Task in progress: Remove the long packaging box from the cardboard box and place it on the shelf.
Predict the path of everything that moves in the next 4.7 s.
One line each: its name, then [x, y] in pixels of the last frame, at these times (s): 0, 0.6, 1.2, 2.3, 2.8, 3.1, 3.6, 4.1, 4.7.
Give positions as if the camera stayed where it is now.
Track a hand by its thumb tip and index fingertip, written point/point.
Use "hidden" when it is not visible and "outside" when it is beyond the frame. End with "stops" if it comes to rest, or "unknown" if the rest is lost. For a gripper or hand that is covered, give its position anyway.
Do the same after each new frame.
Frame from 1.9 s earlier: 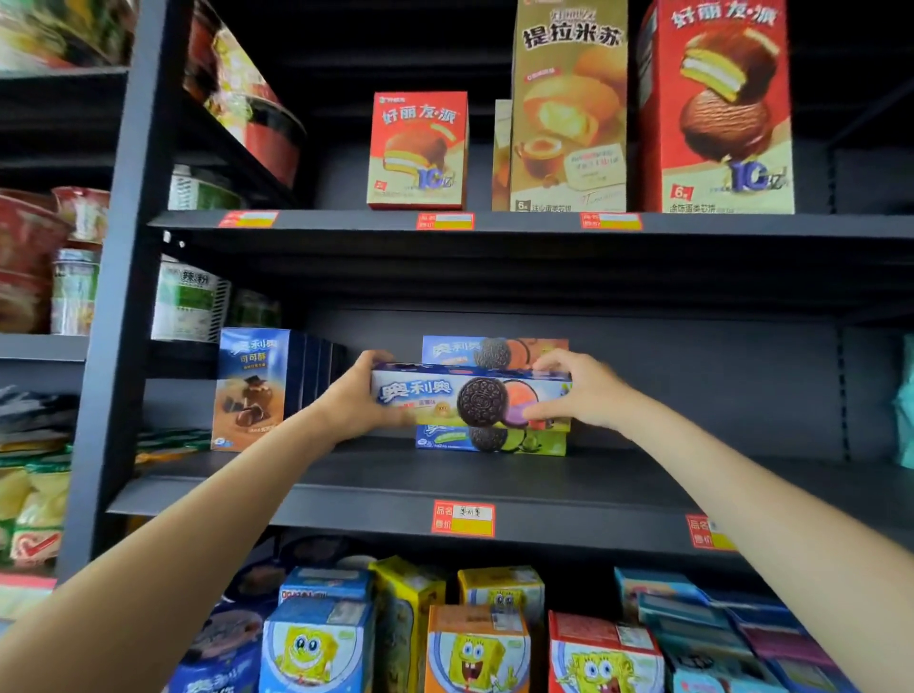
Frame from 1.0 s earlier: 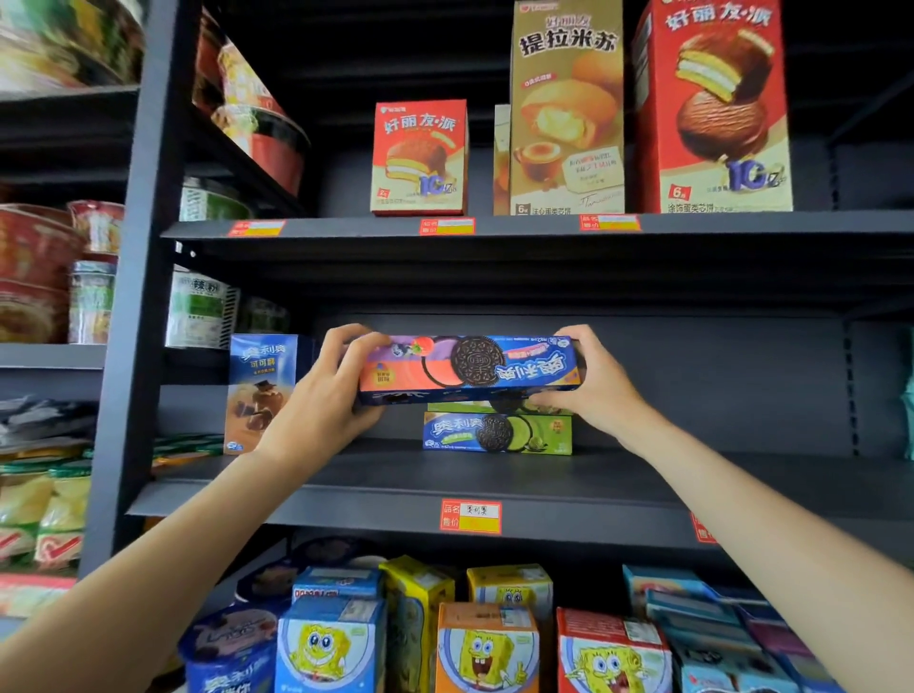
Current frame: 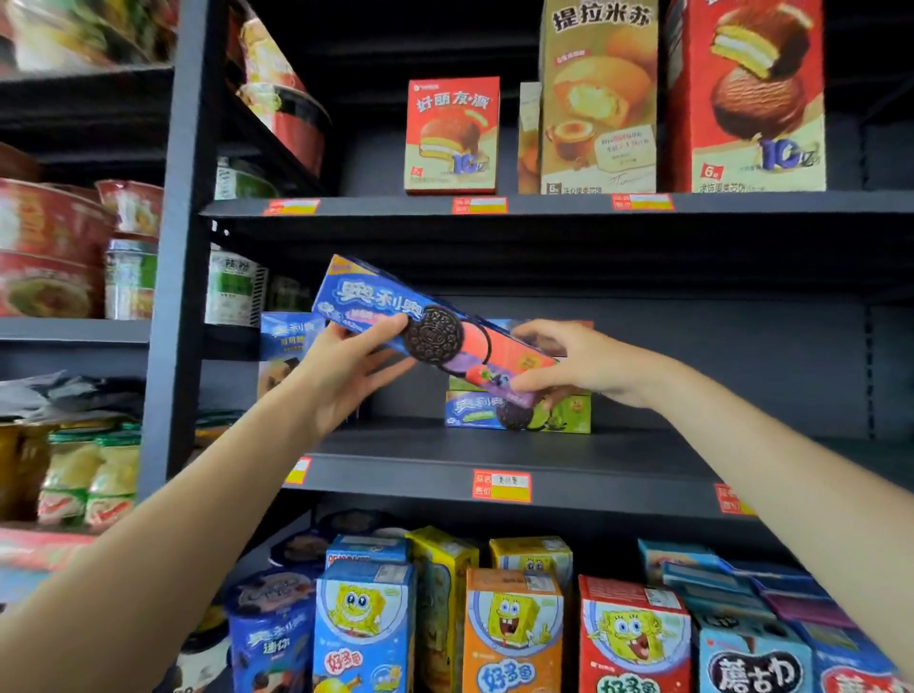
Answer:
long blue and pink-purple Oreo box: [433, 334] [509, 415] stops
long green and yellow Oreo box: hidden hidden hidden outside outside outside outside [399, 405] [481, 348]
left hand: [405, 324]/[406, 312] [436, 413]/[440, 418] [438, 398]/[420, 372] unknown
right hand: [511, 392]/[504, 346] [569, 427]/[571, 400] [568, 393]/[562, 382] outside outside outside outside/[252, 617] [498, 385]/[470, 335] [555, 362]/[545, 289]

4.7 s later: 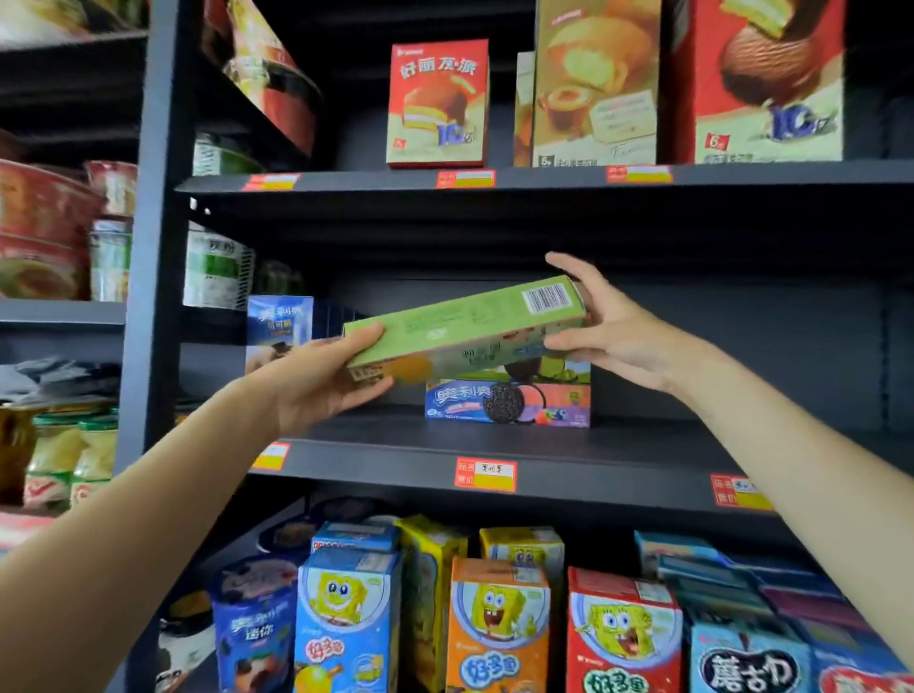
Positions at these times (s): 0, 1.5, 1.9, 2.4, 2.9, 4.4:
long green and yellow Oreo box: [466, 332] [512, 361] [513, 361] [523, 365] stops
left hand: [381, 330]/[394, 342] [436, 388]/[444, 355] [446, 396]/[443, 355] [363, 395]/[360, 354] outside outside
right hand: [545, 347]/[537, 269] [574, 374]/[583, 359] [577, 376]/[589, 357] [420, 398]/[396, 362] outside outside

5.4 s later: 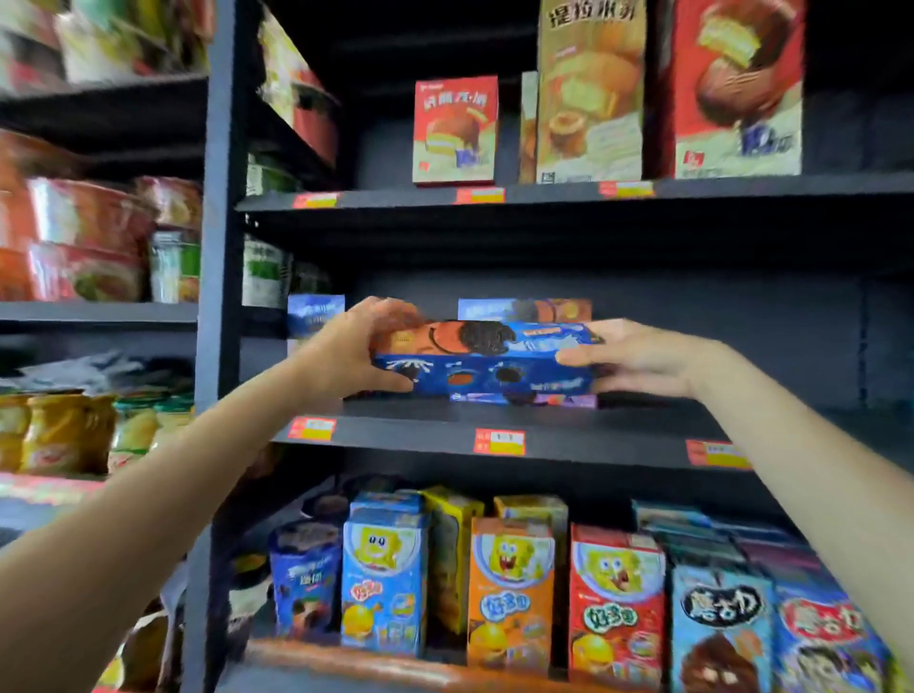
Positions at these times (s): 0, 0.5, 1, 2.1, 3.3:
long blue and brown Oreo box: [483, 357] [499, 315] [473, 293] [526, 310] hidden
left hand: [412, 381]/[423, 316] [435, 345]/[415, 311] [476, 307]/[475, 267] [448, 324]/[450, 326] outside
right hand: [557, 363]/[538, 352] [554, 342]/[555, 284] [511, 274]/[522, 197] [589, 313]/[590, 323] outside

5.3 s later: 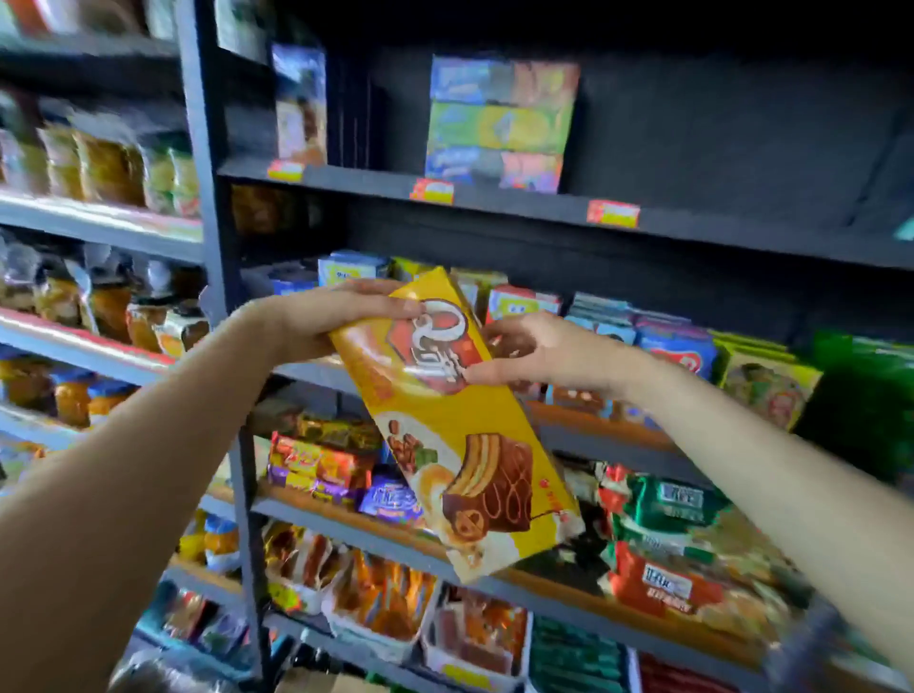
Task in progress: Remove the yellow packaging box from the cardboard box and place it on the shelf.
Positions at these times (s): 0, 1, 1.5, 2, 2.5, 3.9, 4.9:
yellow Q cake box: [454, 421] outside outside outside outside outside [889, 125]
left hand: [425, 340]/[430, 319] outside/[671, 39] [723, 93]/[702, 89] [810, 19]/[790, 14] outside outside/[884, 107] [839, 139]/[814, 152]
right hand: [461, 370]/[456, 353] [774, 123]/[865, 13] [762, 111]/outside outside outside outside [898, 131]/[909, 145]

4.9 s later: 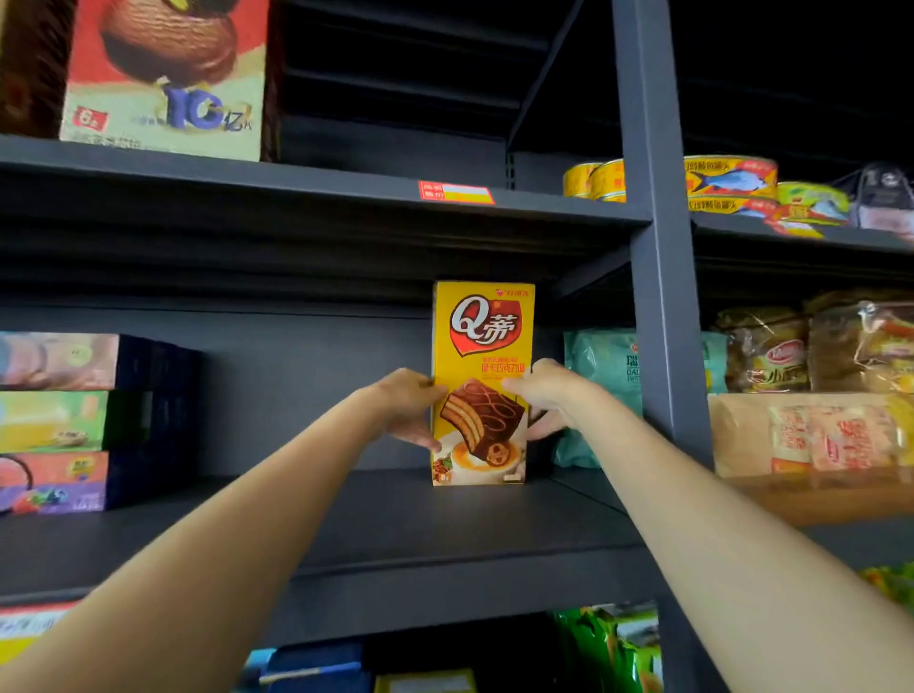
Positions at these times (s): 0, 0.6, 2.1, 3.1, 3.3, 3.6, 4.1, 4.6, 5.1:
yellow Q cake box: [481, 383] [475, 390] hidden hidden [491, 368] stops
yellow Q cake box: hidden hidden hidden hidden hidden hidden [316, 491] [475, 410] [469, 379]
left hand: [452, 393]/[443, 402] [439, 444]/[430, 436] unknown

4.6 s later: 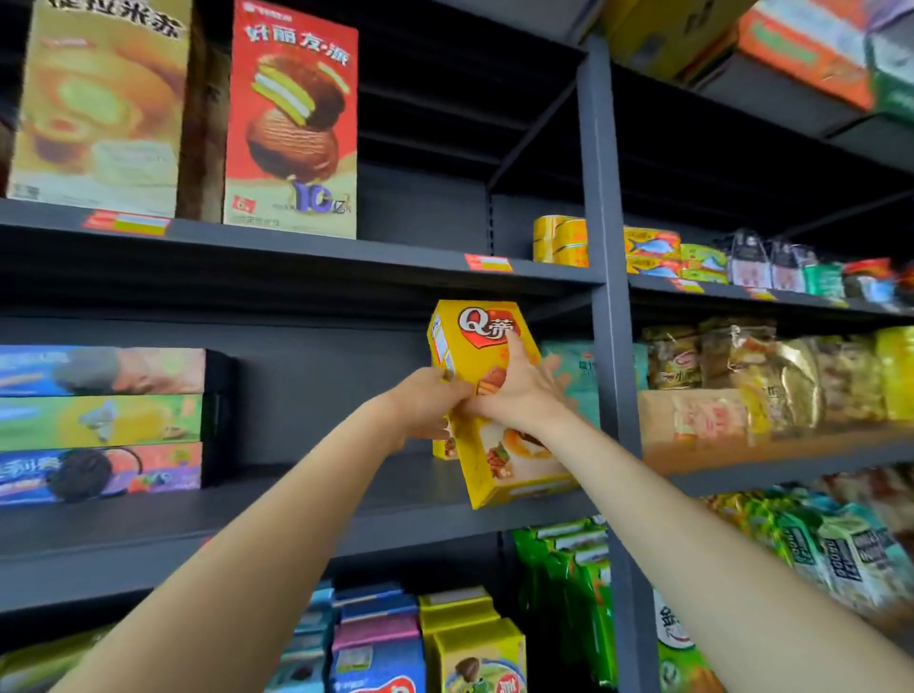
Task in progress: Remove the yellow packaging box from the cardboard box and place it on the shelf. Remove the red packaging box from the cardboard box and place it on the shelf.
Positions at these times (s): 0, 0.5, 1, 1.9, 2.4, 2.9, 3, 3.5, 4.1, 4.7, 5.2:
yellow Q cake box: [503, 403] [490, 385] [482, 389] [488, 369] stops
left hand: [475, 384]/[472, 385] [469, 395]/[457, 373] [465, 430]/[462, 403] [91, 505]/[90, 458] unknown
right hand: [453, 403]/[511, 326] [456, 391]/[517, 330] [443, 402]/[510, 338] [175, 424]/[205, 342] unknown

